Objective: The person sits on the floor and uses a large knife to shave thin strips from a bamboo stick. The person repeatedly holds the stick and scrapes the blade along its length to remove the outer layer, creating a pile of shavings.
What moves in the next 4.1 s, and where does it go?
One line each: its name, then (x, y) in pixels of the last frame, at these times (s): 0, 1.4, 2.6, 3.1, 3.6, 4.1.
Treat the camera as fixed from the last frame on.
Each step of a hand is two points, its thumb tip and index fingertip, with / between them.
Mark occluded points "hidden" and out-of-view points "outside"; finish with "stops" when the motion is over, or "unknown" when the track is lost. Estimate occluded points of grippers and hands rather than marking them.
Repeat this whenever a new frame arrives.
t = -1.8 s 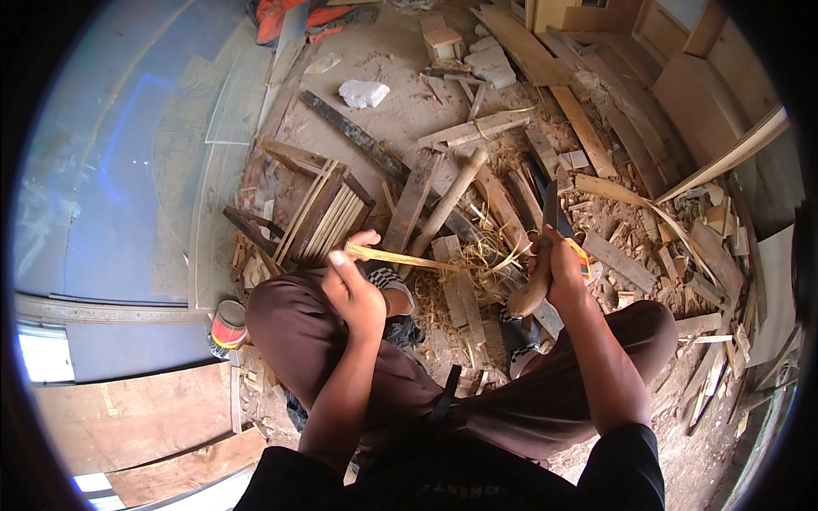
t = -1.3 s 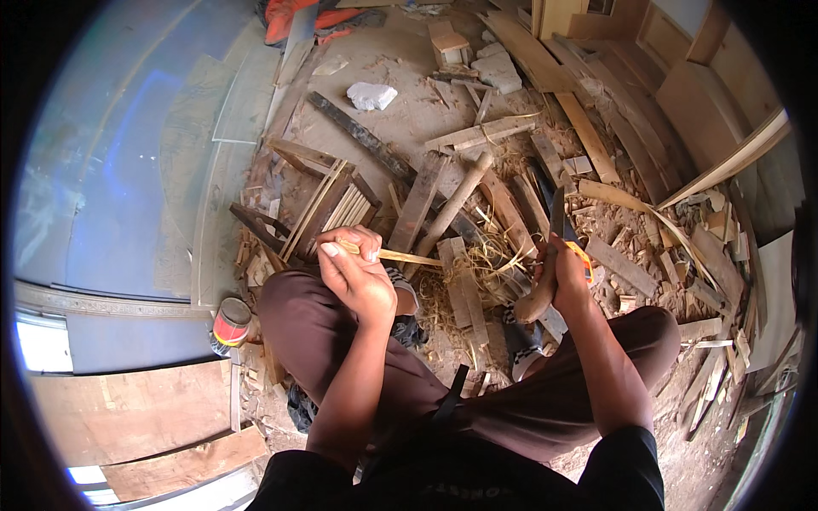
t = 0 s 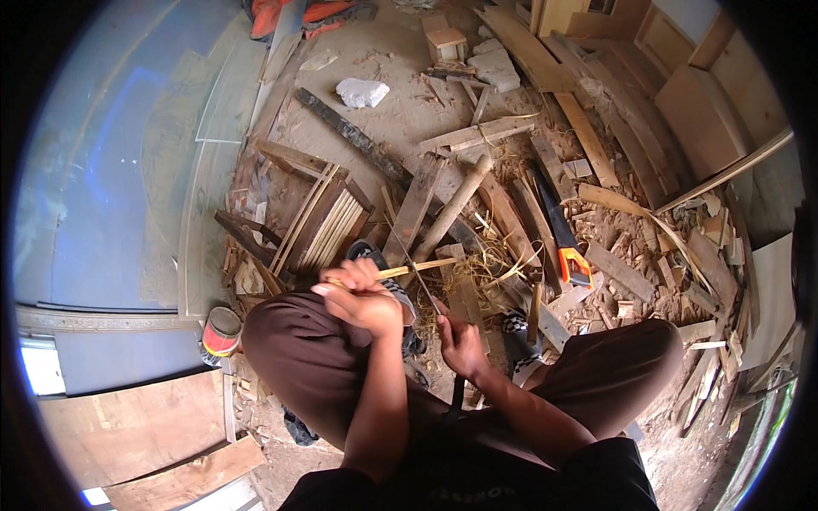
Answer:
large knife with wooden handle: (426, 287) (413, 297) (439, 294) (426, 292) (431, 296) (467, 298)
left hand: (313, 285)/(350, 286) (327, 283)/(365, 283) (336, 280)/(371, 279) (330, 282)/(365, 281) (326, 280)/(364, 282) (321, 280)/(358, 281)
right hand: (441, 321)/(435, 304) (442, 332)/(440, 308) (452, 325)/(451, 305) (448, 325)/(446, 306) (452, 327)/(452, 311) (465, 324)/(466, 312)

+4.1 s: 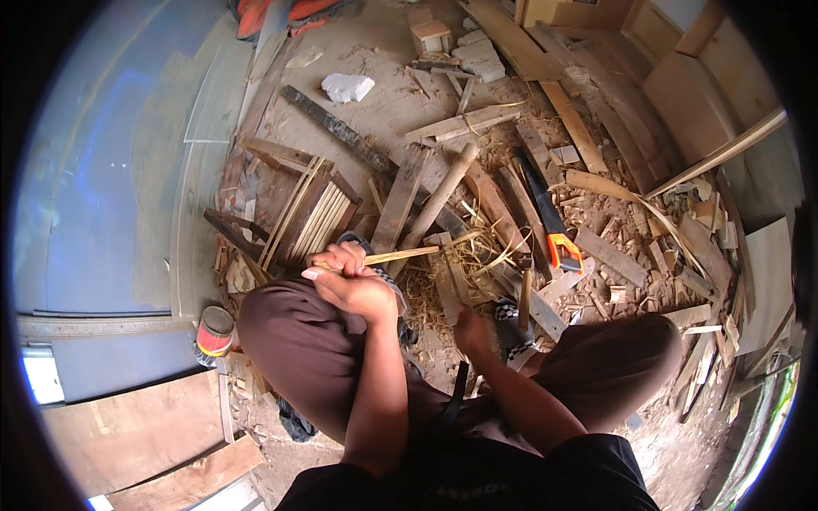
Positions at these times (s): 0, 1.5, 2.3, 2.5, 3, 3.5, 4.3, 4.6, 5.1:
thin bamboo stick: (387, 257) (389, 258) (379, 243) (381, 239) (370, 241) stops
large knife with wooden handle: (455, 287) (443, 284) (401, 254) (441, 265) (411, 265) (432, 280) (435, 278) (438, 276) (431, 284)
left hand: (303, 270)/(340, 270) (309, 267)/(343, 275) (290, 265)/(339, 267) (290, 258)/(339, 260) (272, 257)/(321, 261) (267, 259)/(312, 264) (269, 261)/(316, 263) (272, 262)/(322, 262) unknown
right hand: (454, 313)/(455, 301) (447, 295)/(441, 305) (419, 280)/(417, 266) (439, 271)/(436, 271) (425, 282)/(427, 301) (434, 292)/(431, 302) (438, 295)/(436, 300) (438, 296)/(437, 300) (431, 299)/(431, 312)

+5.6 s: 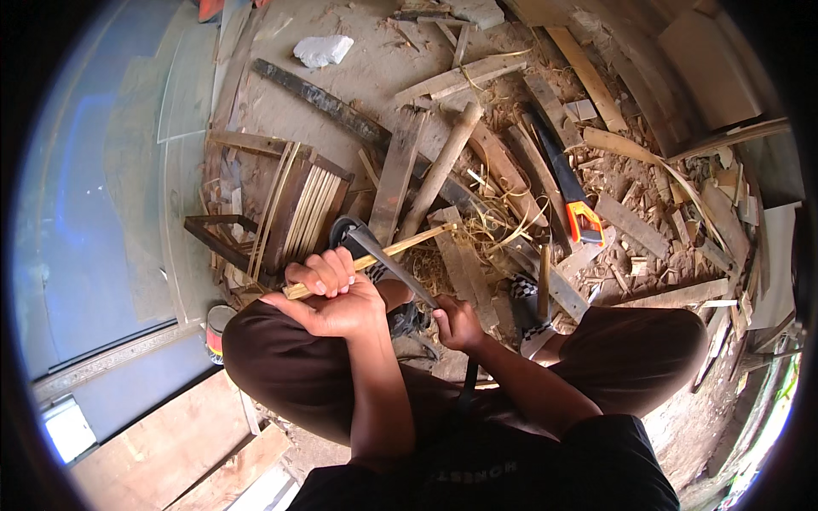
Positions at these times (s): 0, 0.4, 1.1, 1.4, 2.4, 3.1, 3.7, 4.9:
thin bamboo stick: (368, 261) (369, 259) (372, 260) (373, 263) (381, 75) (451, 99) (390, 97) (677, 105)
large knife with wooden handle: (406, 277) (416, 269) (428, 269) (431, 256) (748, 213) (742, 194) (727, 206) (703, 204)
left hand: (259, 300)/(318, 292) (257, 298)/(316, 289) (259, 297)/(316, 289) (260, 299)/(319, 293) (152, 140)/(170, 132) (158, 96)/(172, 105) (148, 117)/(158, 107) (541, 145)/(553, 124)
right hand: (438, 300)/(439, 305) (446, 294)/(446, 303) (447, 293)/(447, 300) (451, 285)/(451, 297) (704, 208)/(689, 226) (701, 206)/(671, 211) (675, 202)/(661, 191) (683, 182)/(660, 147)

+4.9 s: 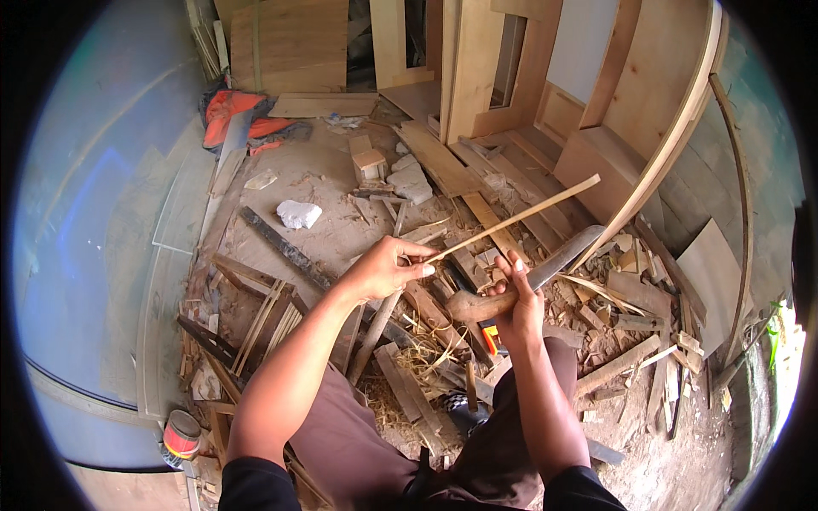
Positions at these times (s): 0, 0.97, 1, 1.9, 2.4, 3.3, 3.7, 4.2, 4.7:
thin bamboo stick: (505, 224) (464, 266) (466, 265) (350, 370) (365, 376) (354, 370) (356, 368) stops
large knife with wooden handle: (543, 271) (560, 282) (561, 282) (488, 330) (415, 369) (359, 371) (356, 372) (376, 381) (407, 389)
left hand: (430, 269)/(438, 259) (377, 255)/(385, 247) (377, 253)/(385, 244) (272, 365)/(316, 378) (314, 377)/(338, 395) (303, 371)/(328, 391) (305, 369)/(330, 389) (305, 369)/(329, 390) (311, 365)/(334, 385)
right hand: (518, 263)/(509, 253) (532, 266)/(527, 269) (531, 267)/(526, 270) (486, 330)/(482, 336) (426, 379)/(418, 364) (381, 406)/(376, 386) (380, 403)/(373, 386) (388, 407)/(383, 392) (406, 398)/(406, 387)

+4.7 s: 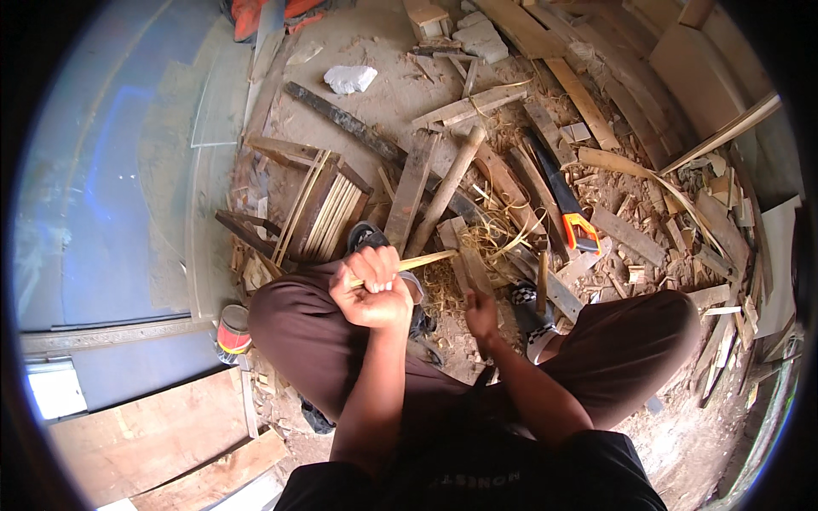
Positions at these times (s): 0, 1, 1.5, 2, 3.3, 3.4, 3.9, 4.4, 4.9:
large knife with wooden handle: (468, 278) (456, 263) (438, 266) (424, 264) (412, 260) (383, 274) (390, 279) (400, 276) (398, 282)
left hand: (340, 265)/(371, 289) (330, 264)/(362, 288) (319, 265)/(351, 288) (326, 263)/(357, 286) (325, 275)/(361, 297) (327, 280)/(364, 300) (341, 274)/(379, 301) (330, 278)/(390, 265) (326, 275)/(391, 262)
right hand: (466, 289)/(466, 276) (457, 280)/(448, 284) (444, 287)/(440, 274) (438, 295)/(436, 276) (428, 297)/(425, 276) (413, 314)/(408, 285) (420, 324)/(414, 293) (426, 327)/(421, 299) (432, 322)/(428, 295)

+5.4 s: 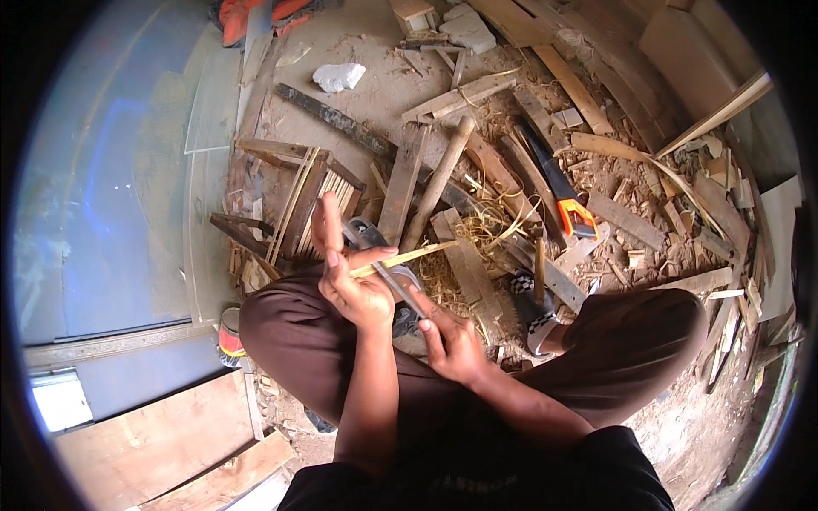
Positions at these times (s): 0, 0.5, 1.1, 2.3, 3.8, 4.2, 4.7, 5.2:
large knife with wooden handle: (392, 281) (424, 272) (451, 272) (465, 269) (412, 254) (431, 250) (412, 255) (438, 251)
left hand: (322, 260)/(387, 255) (325, 257)/(388, 258) (325, 254)/(382, 266) (307, 254)/(355, 275) (326, 259)/(364, 280) stops
right hand: (429, 315)/(424, 286) (438, 304)/(435, 280) (454, 288)/(454, 278) (466, 283)/(464, 288) (433, 282)/(430, 294) (443, 276)/(444, 299) (437, 286)/(436, 309) (446, 284)/(444, 305)

